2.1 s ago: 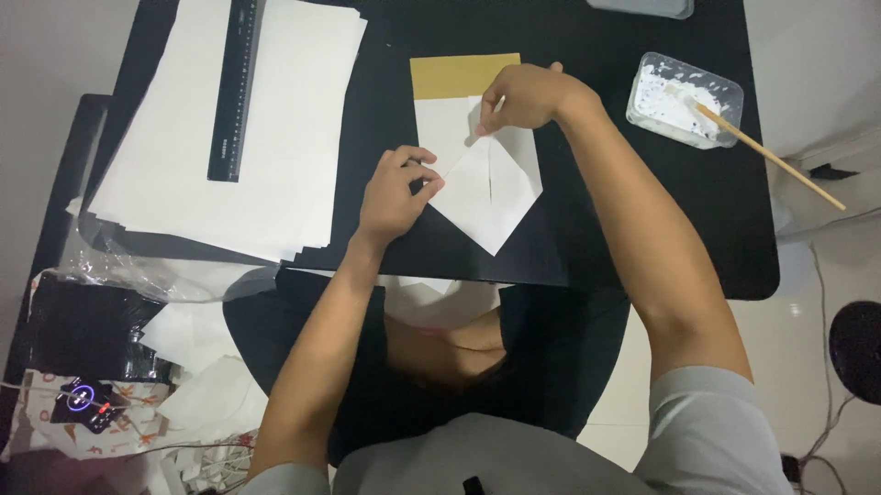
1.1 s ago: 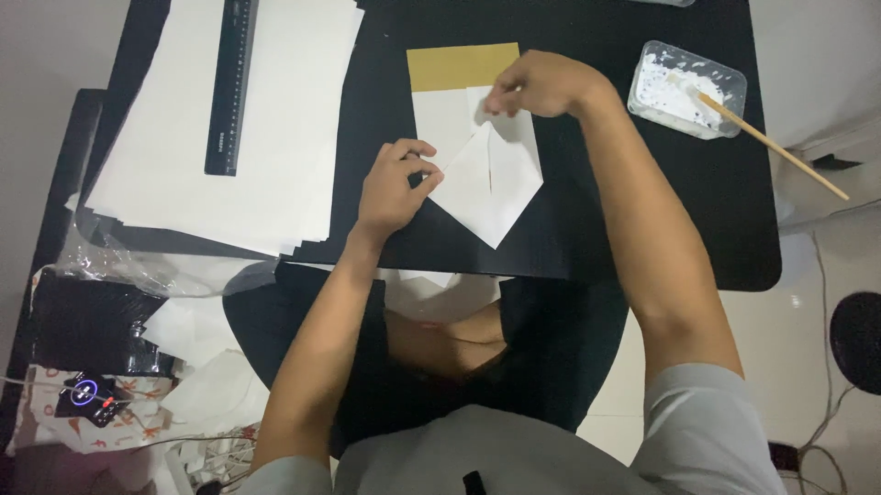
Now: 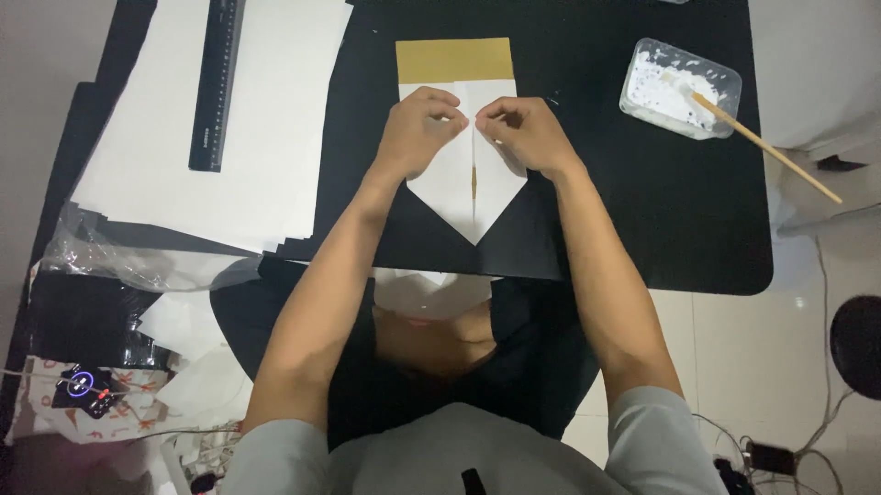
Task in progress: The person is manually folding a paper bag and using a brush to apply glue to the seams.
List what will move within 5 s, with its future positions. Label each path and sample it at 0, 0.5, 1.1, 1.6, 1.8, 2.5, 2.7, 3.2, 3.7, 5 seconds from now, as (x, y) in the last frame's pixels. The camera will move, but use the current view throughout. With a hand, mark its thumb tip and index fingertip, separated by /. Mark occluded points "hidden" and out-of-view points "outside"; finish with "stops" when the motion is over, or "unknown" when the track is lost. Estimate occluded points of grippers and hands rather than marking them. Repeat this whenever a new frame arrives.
left hand: (463, 124)/(459, 125) (460, 116)/(458, 117) (461, 133)/(462, 124) (433, 181)/(433, 175) (440, 186)/(435, 170) (432, 151)/(437, 139) (428, 150)/(437, 141) (430, 150)/(440, 145) (433, 154)/(439, 141) (441, 179)/(459, 183)
right hand: (484, 127)/(478, 126) (482, 127)/(480, 127) (483, 136)/(483, 128) (500, 187)/(499, 175) (497, 187)/(500, 171) (498, 150)/(495, 142) (497, 149)/(496, 143) (498, 152)/(493, 146) (500, 151)/(493, 134) (495, 186)/(478, 187)

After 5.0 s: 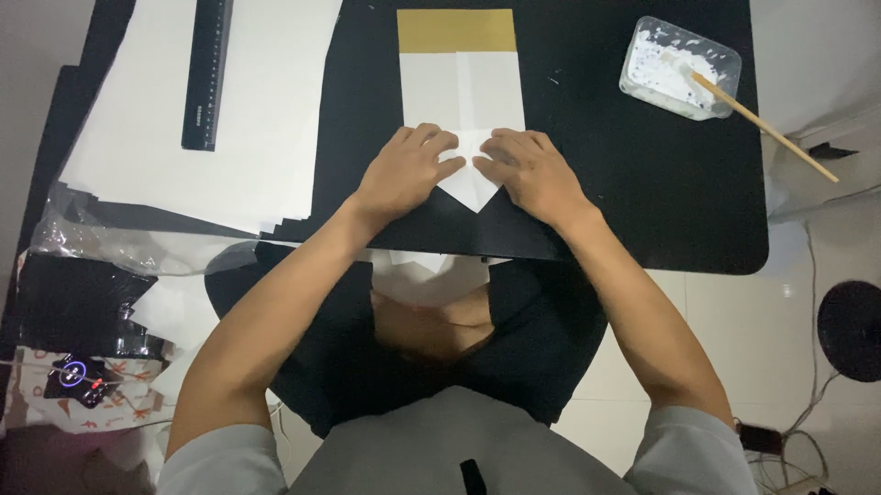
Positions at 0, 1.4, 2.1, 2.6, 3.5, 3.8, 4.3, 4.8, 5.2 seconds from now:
wooden-handled glue brush: (754, 120) (810, 52) (649, 153) (567, 186) (745, 144) (754, 128) (683, 123) (712, 125) (755, 120)
left hand: (441, 158)/(459, 163) (442, 145)/(456, 124) (444, 140)/(457, 113) (442, 140)/(452, 110) (443, 141)/(453, 117) stops
right hand: (497, 165)/(479, 166) (776, 54)/(775, 57) (652, 151)/(652, 152) (555, 181)/(563, 170) (740, 126)/(733, 127) (747, 114)/(732, 118) (674, 100)/(671, 111) (718, 111)/(699, 110) (754, 101)/(736, 110)

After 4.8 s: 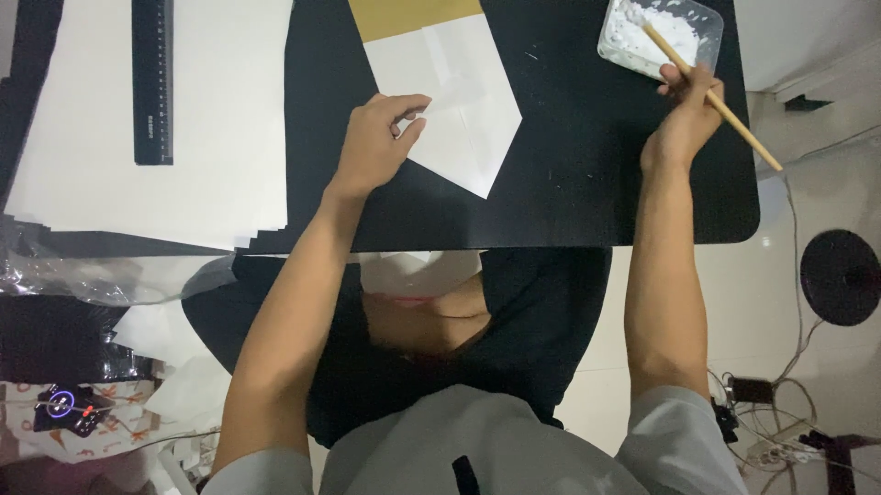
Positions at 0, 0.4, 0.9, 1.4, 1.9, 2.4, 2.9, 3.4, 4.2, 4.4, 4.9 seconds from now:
wooden-handled glue brush: (703, 88) (748, 79) (776, 86) (731, 89) (740, 80) (758, 61) (769, 60) (781, 56) (753, 80) (743, 95) (738, 123)
clear plastic tub of white glue: (661, 34) (661, 34) (661, 34) (647, 35) (648, 38) (656, 38) (657, 41) (659, 46) (658, 46) (661, 45) (662, 56)
left hand: (419, 124)/(426, 100) (421, 126)/(428, 101) (441, 136)/(452, 111) (644, 89)/(663, 76) (620, 92)/(628, 67) (616, 85)/(628, 64) (614, 79)/(638, 62) (616, 84)/(637, 63) (604, 73)/(636, 65) (604, 74)/(636, 63) (639, 78)/(646, 82)
right hand: (708, 69)/(687, 69) (745, 55)/(726, 66) (759, 62)/(753, 64) (694, 79)/(696, 67) (702, 73)/(702, 63) (717, 53)/(708, 49) (723, 57)/(712, 57) (733, 53)/(720, 48) (710, 72)/(708, 66) (708, 80)/(704, 76) (699, 111)/(703, 103)

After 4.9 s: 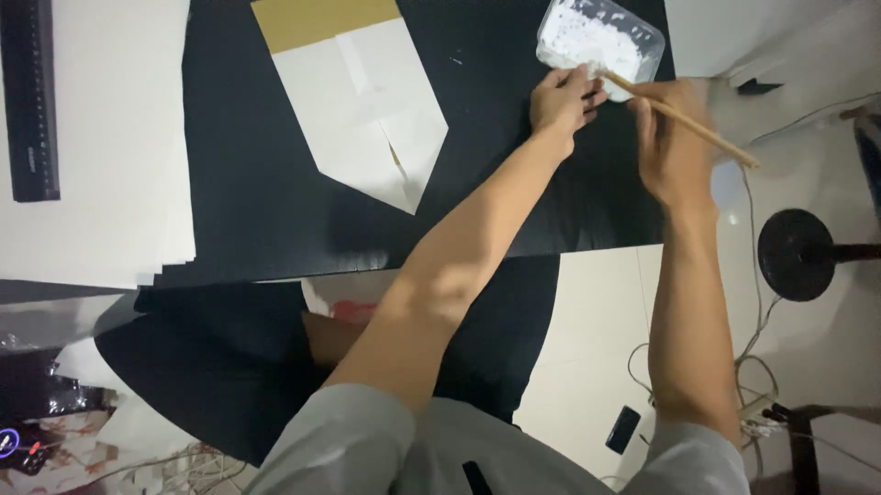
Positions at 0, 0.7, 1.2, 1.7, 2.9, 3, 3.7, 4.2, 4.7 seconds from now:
wooden-handled glue brush: (670, 113) (717, 92) (730, 87) (747, 71) (736, 65) (739, 61) (745, 39) (701, 8) (704, 5)
left hand: (580, 68)/(587, 72) (582, 73)/(588, 76) (585, 74)/(593, 77) (582, 75)/(588, 76) (583, 75)/(590, 78) (583, 78)/(590, 77) (587, 82)/(595, 86) (593, 92)/(602, 93) (601, 125)/(602, 140)
right hand: (634, 102)/(637, 94) (674, 82)/(662, 76) (700, 78)/(681, 77) (730, 61)/(718, 67) (727, 56)/(707, 62) (731, 50)/(710, 58) (765, 20)/(752, 32) outside/(686, 8) outside/(672, 17)

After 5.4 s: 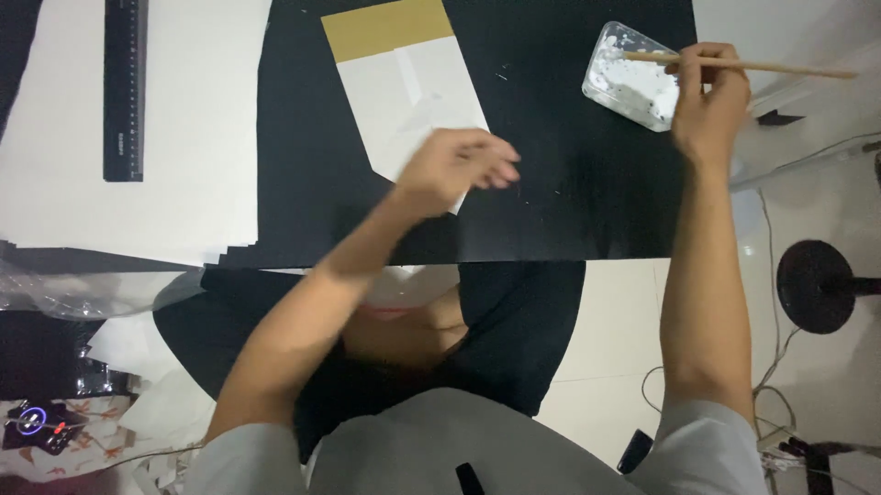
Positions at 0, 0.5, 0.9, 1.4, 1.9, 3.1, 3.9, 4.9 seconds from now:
wooden-handled glue brush: (725, 63) (722, 84) (710, 93) (743, 80) (766, 60) (652, 131) (522, 197) (518, 194)
left hand: (500, 154)/(514, 161) (581, 122)/(593, 120) (578, 99)/(589, 90) (577, 99)/(584, 88) (594, 135)/(606, 122) (403, 120)/(404, 107) (403, 132)/(412, 106) (390, 130)/(414, 107)
right hand: (689, 52)/(684, 54) (689, 71)/(680, 72) (674, 87)/(664, 81) (694, 73)/(679, 77) (726, 51)/(721, 54) (674, 126)/(655, 136) (509, 192)/(518, 183) (500, 187)/(506, 180)

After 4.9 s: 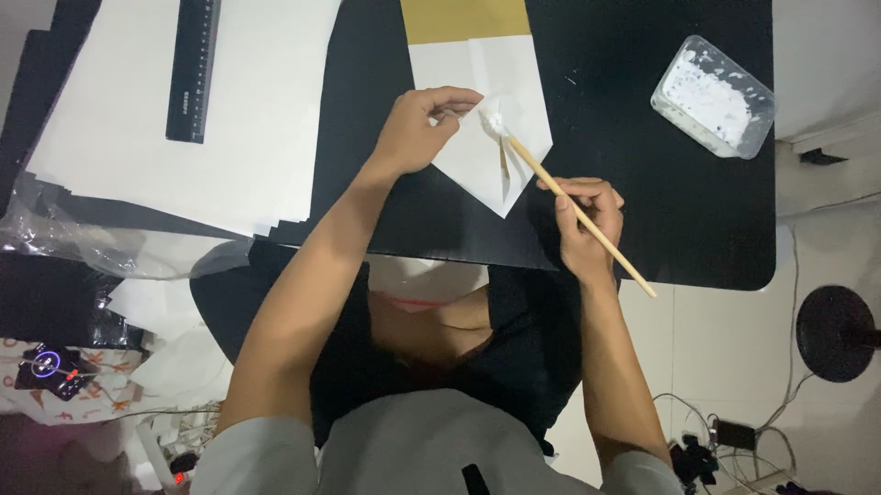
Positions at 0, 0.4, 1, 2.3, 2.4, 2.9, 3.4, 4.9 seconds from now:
wooden-handled glue brush: (571, 203) (754, 149) (820, 69) (791, 88) (748, 136) (589, 191) (583, 188) (580, 188)
right hand: (553, 194)/(560, 188) (735, 129)/(746, 124) (773, 63)/(776, 62) (820, 89)/(808, 88) (761, 132)/(754, 133) (578, 186)/(584, 179) (571, 182)/(576, 173) (565, 184)/(576, 175)

